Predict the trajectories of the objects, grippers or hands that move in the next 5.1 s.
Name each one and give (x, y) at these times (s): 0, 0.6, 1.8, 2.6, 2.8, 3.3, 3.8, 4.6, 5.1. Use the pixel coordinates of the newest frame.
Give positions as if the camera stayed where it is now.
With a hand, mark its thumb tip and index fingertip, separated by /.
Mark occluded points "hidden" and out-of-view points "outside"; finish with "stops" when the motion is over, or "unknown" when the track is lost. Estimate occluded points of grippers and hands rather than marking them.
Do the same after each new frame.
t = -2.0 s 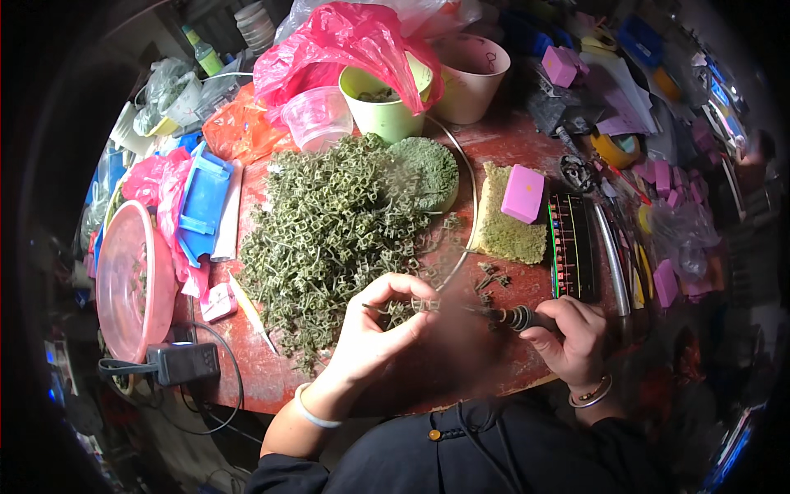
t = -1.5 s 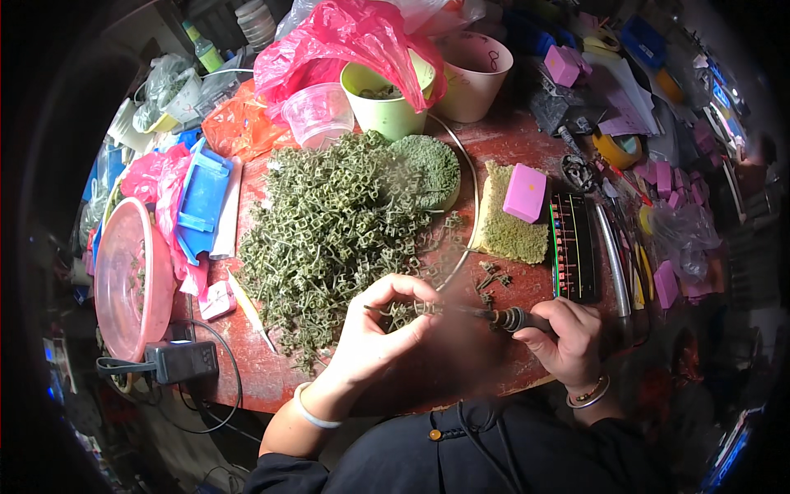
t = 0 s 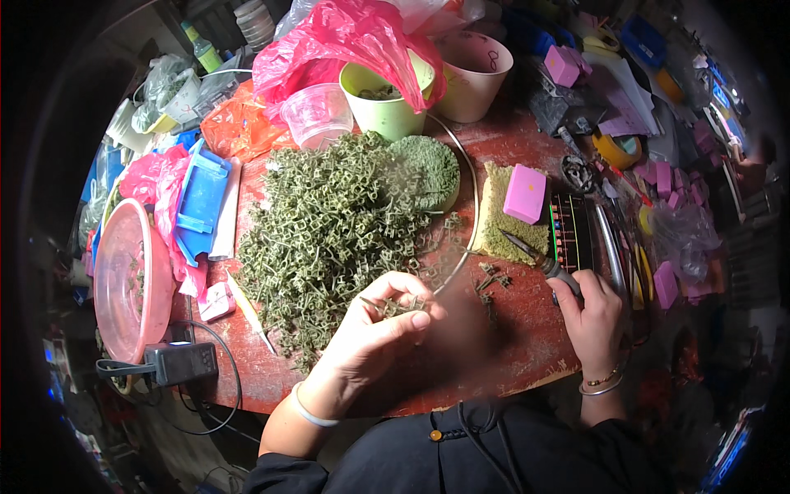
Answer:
soldering iron: (551, 268) (503, 322) (492, 312) (483, 323) (486, 330) (485, 342) (499, 321) (520, 302) (510, 325)
small green molded pieces: (397, 308) (398, 311) (406, 319) (410, 324) (415, 331) (420, 338) (414, 328) stops
left hand: (423, 316)/(419, 292) (427, 325)/(423, 301) (438, 332)/(447, 309) (439, 340)/(436, 322) (443, 353)/(445, 329) (446, 367)/(445, 348) (444, 349)/(442, 326) (436, 332)/(435, 313) (438, 340)/(444, 318)
right hand: (552, 283)/(573, 283) (498, 337)/(527, 322) (472, 329)/(475, 312) (458, 340)/(460, 319) (460, 350)/(463, 328) (462, 367)/(467, 347) (468, 354)/(477, 335) (517, 318)/(542, 304) (500, 343)/(536, 326)

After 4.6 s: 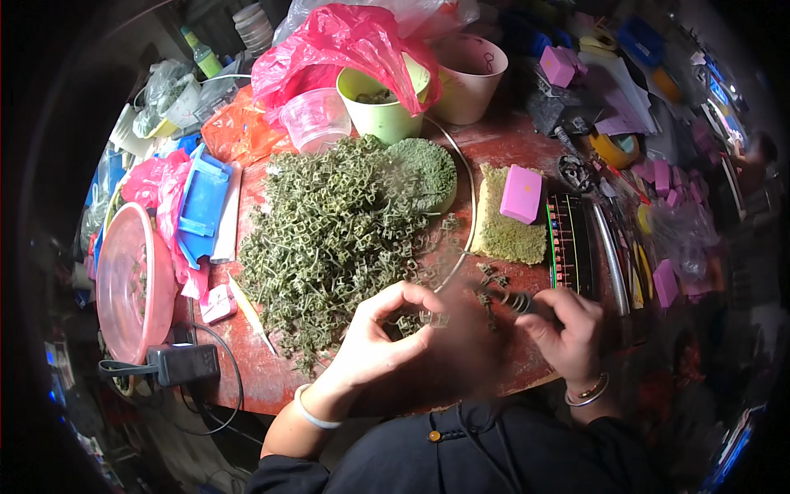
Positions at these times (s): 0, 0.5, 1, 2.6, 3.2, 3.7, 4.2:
soldering iron: (518, 301) (509, 325) (507, 325) (521, 318) (550, 308) (530, 313) (503, 312)
small green molded pieces: (417, 321) (417, 326) (417, 326) (415, 321) (128, 276) hidden hidden
left hand: (435, 332)/(434, 313) (437, 339)/(443, 318) (438, 341)/(446, 320) (443, 330)/(446, 309) (136, 248)/(123, 239) (355, 267)/(353, 251) (375, 276)/(377, 268)
right hand: (515, 318)/(540, 304) (499, 343)/(535, 326) (497, 344)/(533, 327) (512, 337)/(547, 321) (544, 325)/(568, 313) (521, 333)/(549, 318) (492, 331)/(525, 319)

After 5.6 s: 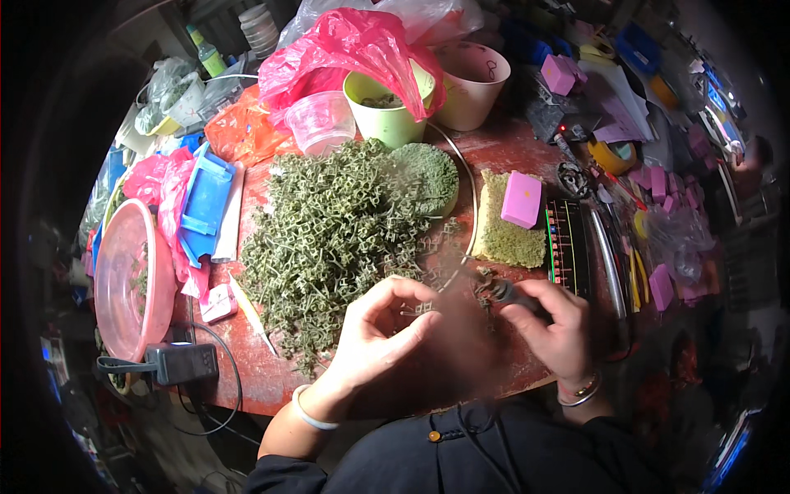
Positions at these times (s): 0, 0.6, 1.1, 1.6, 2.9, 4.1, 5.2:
soldering iron: (501, 291) (483, 310) (506, 321) hidden (521, 308) (498, 325) (488, 326)
small green molded piece: (422, 309) (421, 311) (420, 310) (421, 311) hidden (430, 317) (434, 320)
right hand: (503, 308)/(518, 289) (480, 329)/(501, 313) (498, 336)/(526, 323) unknown

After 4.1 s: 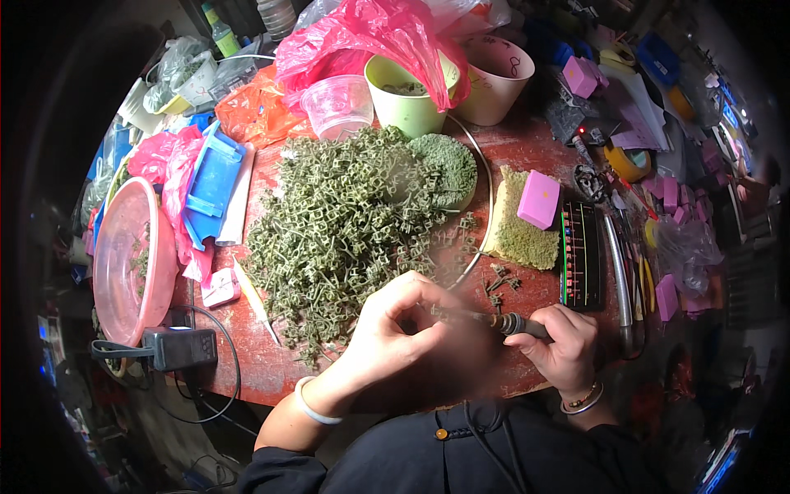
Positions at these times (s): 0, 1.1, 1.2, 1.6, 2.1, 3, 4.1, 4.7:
soldering iron: (509, 325) (499, 325) (469, 334) (510, 301) (495, 301) (549, 303) hidden (527, 302)
small green molded piece: (441, 312) (445, 316) (444, 319) (458, 321) (442, 312) (443, 305) (444, 310) (438, 305)
left hand: (439, 327)/(450, 308) (442, 330)/(449, 312) (444, 331)/(452, 313) (455, 331)/(463, 306) (448, 329)/(451, 307) (443, 320)/(448, 299) stops
right hand: (501, 342)/(538, 327) (482, 338)/(502, 323) (468, 344)/(479, 325) (484, 330)/(489, 325) (489, 327)/(494, 313) (542, 314)/(565, 309) unknown

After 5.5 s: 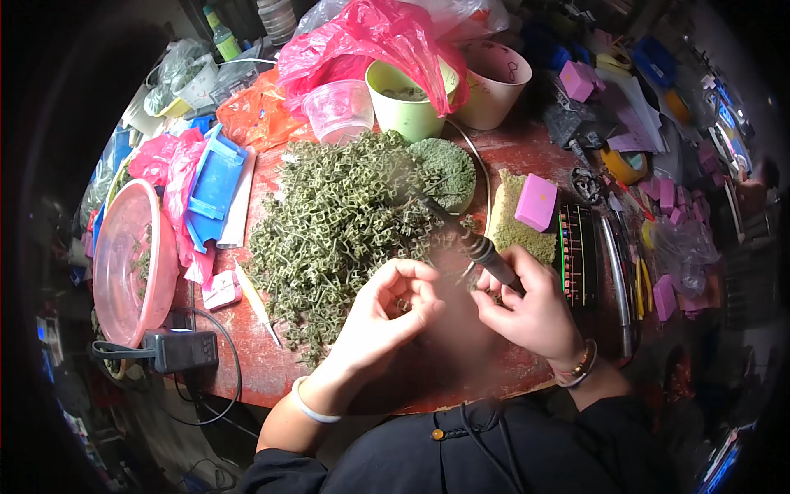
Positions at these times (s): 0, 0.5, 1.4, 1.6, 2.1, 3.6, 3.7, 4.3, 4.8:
soldering iron: (480, 249) (495, 275) (525, 323) (520, 324) (519, 323) (514, 325) (514, 325) (513, 325) (562, 285)
small green molded piece: (470, 279) (459, 314) (443, 305) (442, 306) (442, 307) (444, 310) stops
left hand: (438, 306)/(433, 277) (448, 327)/(444, 304) (439, 316)/(425, 294) (439, 317)/(426, 295) (439, 318)/(426, 297) (443, 320)/(433, 301) stops
right hand: (480, 293)/(491, 276) (480, 323)/(495, 308) (517, 339)/(549, 324) (514, 339)/(546, 324) (513, 339)/(545, 326) (510, 341)/(543, 326) (509, 341)/(543, 326) (507, 341)/(539, 326) (557, 298)/(580, 301)

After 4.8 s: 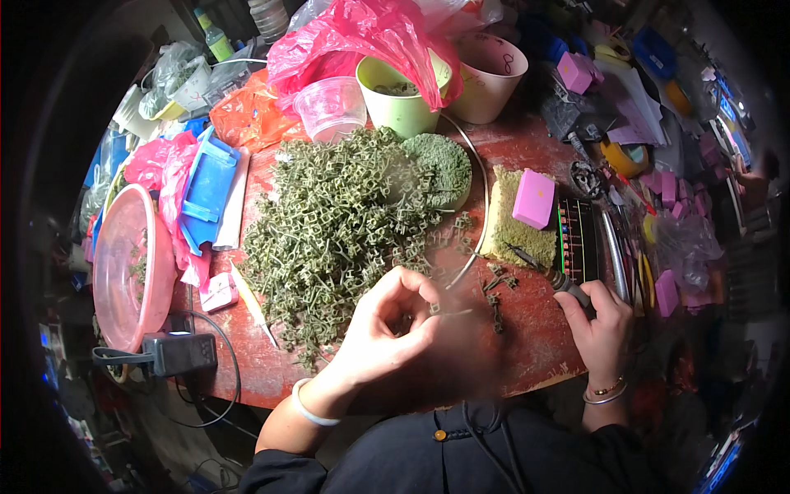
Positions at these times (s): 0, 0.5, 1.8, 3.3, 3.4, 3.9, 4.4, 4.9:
soldering iron: (559, 282) (522, 319) (551, 279) (488, 291) (516, 289) (502, 269) (441, 259) (491, 268)
small green molded piece: (442, 310) (442, 307) (440, 304) (443, 307) (443, 305) (402, 298) hidden hidden
left hand: (437, 320)/(431, 301) (435, 318)/(432, 301) (432, 315)/(432, 299) (440, 322)/(437, 302) (438, 318)/(437, 300) (409, 298)/(404, 288) (431, 310)/(426, 299) (448, 334)/(448, 314)
right hand: (554, 295)/(578, 298) (513, 336)/(545, 323) (544, 300)/(570, 299) (493, 316)/(505, 296) (522, 305)/(536, 287) (493, 296)/(512, 283) (449, 287)/(459, 263) (472, 329)/(481, 312)

